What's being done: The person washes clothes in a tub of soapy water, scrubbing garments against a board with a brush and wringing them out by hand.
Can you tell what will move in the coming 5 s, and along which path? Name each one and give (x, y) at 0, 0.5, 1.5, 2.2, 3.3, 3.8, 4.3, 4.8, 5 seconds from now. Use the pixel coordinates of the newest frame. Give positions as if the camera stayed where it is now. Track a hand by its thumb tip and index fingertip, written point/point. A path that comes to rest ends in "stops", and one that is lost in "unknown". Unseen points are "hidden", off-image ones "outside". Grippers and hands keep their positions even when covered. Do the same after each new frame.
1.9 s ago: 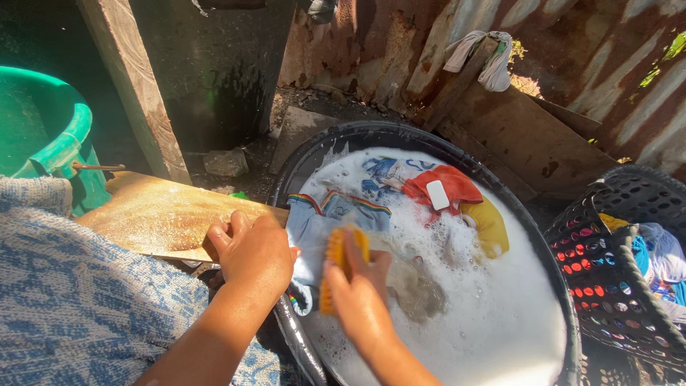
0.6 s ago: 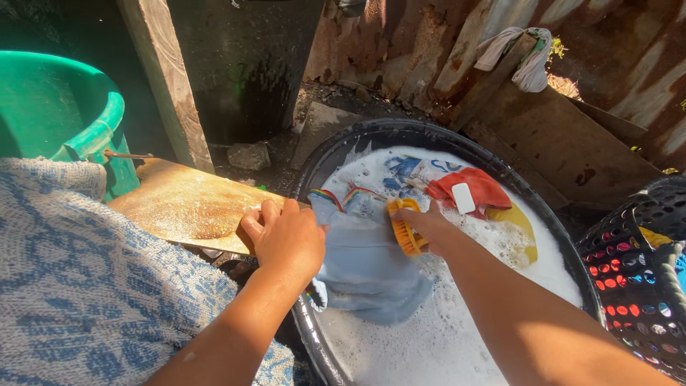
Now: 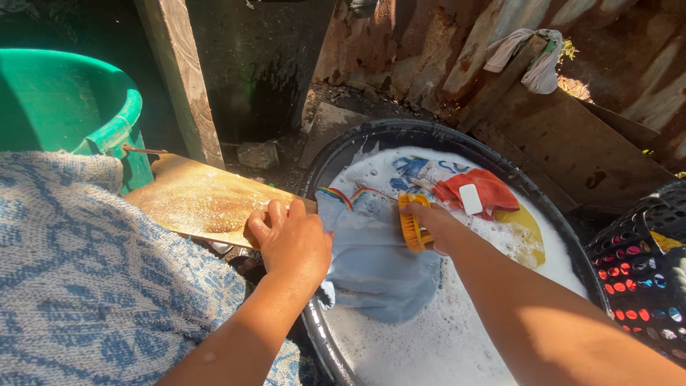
yellow scrub brush: (415, 222) (425, 264) (419, 280) (415, 267) (413, 244) (426, 256) (373, 248) (339, 259) (377, 259)
light blue garment with rainbow trim: (370, 257) (359, 257) (358, 254) (352, 252) (357, 251) (359, 255) (344, 260) (379, 244) (343, 250)
left hand: (329, 237)/(311, 236) (313, 238)/(299, 237) (316, 252)/(300, 244) (295, 253)/(292, 249) (300, 256)/(297, 250) (315, 235)/(299, 239) (314, 245)/(297, 239) (309, 245)/(296, 236) (304, 252)/(291, 239)
right hand: (401, 209)/(412, 207) (415, 253)/(445, 252) (415, 266)/(453, 251) (394, 241)/(408, 230) (404, 218)/(418, 212) (415, 243)/(451, 239) (364, 241)/(380, 218) (346, 244)/(355, 226) (368, 240)/(378, 225)

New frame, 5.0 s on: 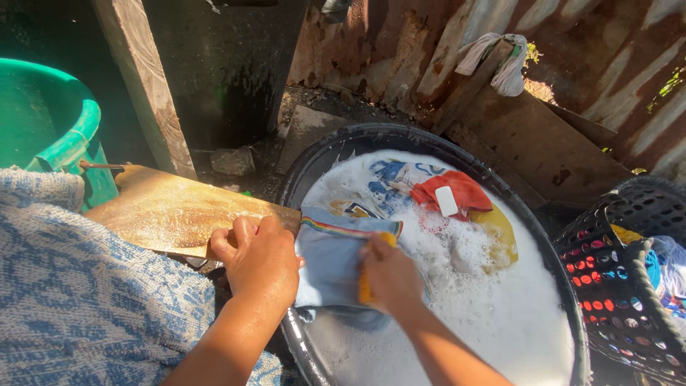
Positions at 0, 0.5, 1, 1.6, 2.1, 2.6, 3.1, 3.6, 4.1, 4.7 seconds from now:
yellow scrub brush: (373, 268) (347, 275) (361, 264) (400, 268) (325, 277) (377, 227) (322, 269) (424, 284) (543, 276) (488, 332)
light blue garment with rainbow trim: (340, 261) (350, 251) (336, 259) (348, 260) (366, 251) (353, 263) (377, 256) (365, 274) (491, 312) (372, 318)
left hand: (299, 263)/(286, 250) (302, 263)/(289, 255) (295, 266)/(286, 258) (301, 266)/(289, 258) (297, 259)/(291, 256) (300, 266)/(290, 259) (298, 252)/(293, 254) (335, 240)/(319, 232) (587, 246)/(571, 240) (299, 254)/(295, 258)
right hand: (364, 249)/(373, 234) (354, 252)/(364, 236) (349, 250)/(355, 235) (377, 244)/(386, 230) (340, 260)/(347, 242) (361, 207)/(370, 193) (321, 255)/(326, 235) (412, 271)/(417, 277) (546, 261)/(523, 260) (483, 309)/(520, 343)

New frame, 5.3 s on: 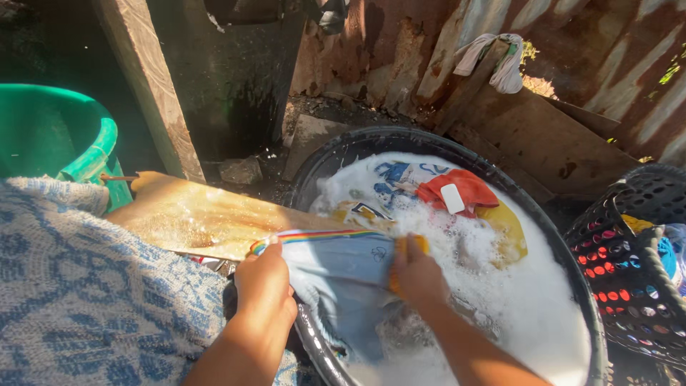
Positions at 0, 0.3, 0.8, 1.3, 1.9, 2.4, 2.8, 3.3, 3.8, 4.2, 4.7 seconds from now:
yellow scrub brush: (405, 263) (344, 262) (425, 258) (404, 233) (472, 229) (356, 246) (383, 249) (305, 236) (432, 279) (288, 210) (400, 231)
light blue garment with rainbow trim: (341, 281) (317, 276) (348, 280) (370, 287) (383, 291) (336, 281) (338, 273) (382, 271) (379, 280) (368, 259) (330, 261)
left hand: (272, 229)/(279, 240) (268, 233)/(277, 240) (273, 235)/(282, 244) (359, 267)/(365, 274) (305, 218)/(313, 236) (285, 225)/(294, 229) (275, 221)/(286, 226) (277, 221)/(289, 223) (330, 218)/(285, 190) (253, 232)/(216, 201) (259, 241)/(210, 178)
right hand: (393, 248)/(408, 230) (363, 247)/(375, 228) (409, 241)/(422, 220) (395, 236)/(400, 221) (462, 225)/(471, 222) (352, 244)/(389, 208) (372, 236)/(384, 218) (319, 232)/(323, 207) (421, 266)/(442, 241) (276, 206)/(286, 169) (388, 199)/(413, 198)

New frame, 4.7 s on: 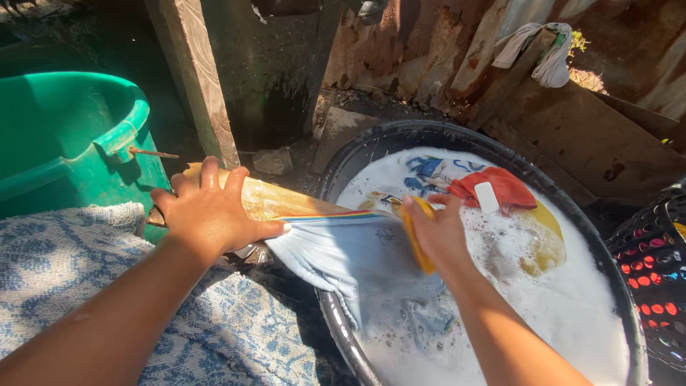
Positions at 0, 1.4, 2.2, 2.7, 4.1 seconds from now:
yellow scrub brush: (420, 234) (454, 273) (467, 262) (559, 324) (467, 263)
light blue garment with rainbow trim: (348, 261) (354, 263) (374, 267) (387, 254) (372, 245)
left hand: (281, 237)/(237, 176) (279, 239)/(234, 190) (319, 229)/(306, 215) (353, 251)/(320, 233) (329, 274)/(303, 240)
right hand: (408, 201)/(435, 202) (435, 242)/(471, 248) (441, 264)/(448, 268) (502, 295)/(512, 287) (440, 264)/(458, 254)

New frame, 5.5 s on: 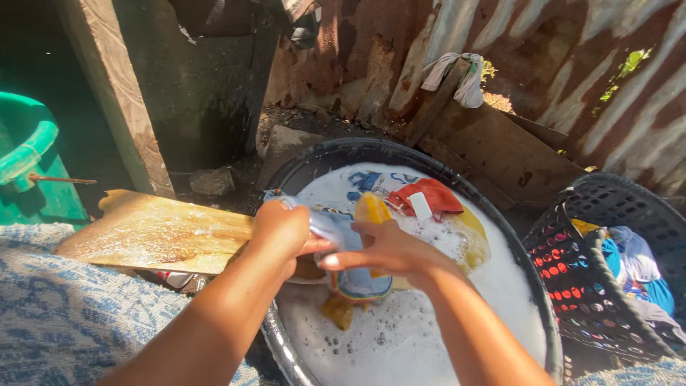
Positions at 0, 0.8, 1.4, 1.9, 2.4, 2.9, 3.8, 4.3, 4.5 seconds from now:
yellow scrub brush: (373, 225) (503, 2) (419, 321) (487, 220) (456, 315) (394, 275) (327, 259) (419, 262) (419, 266)
light blue garment with rainbow trim: (341, 244) (446, 173) (350, 250) (363, 201) (348, 255) (330, 244) (350, 234) (345, 248) (344, 253)
left hand: (303, 215)/(313, 215) (374, 184)/(372, 161) (300, 246)/(290, 235) (304, 145)/(304, 150) (294, 251)/(289, 259) (268, 245)/(268, 250) (278, 244)/(278, 252) (310, 223)/(299, 222) (292, 232)/(286, 237)
right hand: (346, 267)/(361, 235) (479, 48)/(473, 32) (378, 298)/(396, 322) (474, 201)/(456, 212) (431, 310)/(449, 293) (381, 249)/(394, 234) (328, 248)/(336, 238) (389, 267)/(404, 266) (389, 272)/(411, 274)

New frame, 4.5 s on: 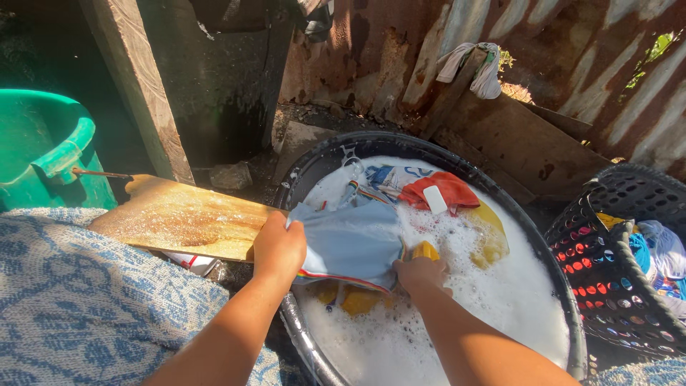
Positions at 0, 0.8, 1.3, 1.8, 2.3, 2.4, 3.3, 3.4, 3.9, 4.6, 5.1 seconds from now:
yellow scrub brush: (424, 256) (392, 258) (315, 234) (419, 238) (353, 258) (282, 249) (420, 216) (425, 231) (286, 241) (342, 227) (273, 223)
light blue garment with rainbow trim: (348, 242) (325, 233) (337, 225) (340, 244) (318, 262) (345, 253) (341, 261) (336, 258) (344, 246) (307, 254) (336, 249)
left hand: (296, 221)/(291, 226) (259, 224)/(254, 226) (259, 221)/(257, 224) (299, 216)/(280, 209) (277, 243)/(264, 241) (266, 243)/(253, 233) (302, 209)/(286, 207) (288, 201)/(278, 204) (265, 230)/(250, 225) (258, 234)/(246, 226) (257, 236)/(246, 230)
right hand: (394, 262)/(416, 264) (387, 225)/(400, 218) (312, 221)/(324, 206) (386, 237)/(406, 249) (348, 249)/(363, 231) (295, 242)/(305, 221) (388, 223)/(414, 223) (405, 231)/(419, 233) (294, 235)/(304, 210) (337, 213)/(347, 201) (271, 215)/(275, 196)

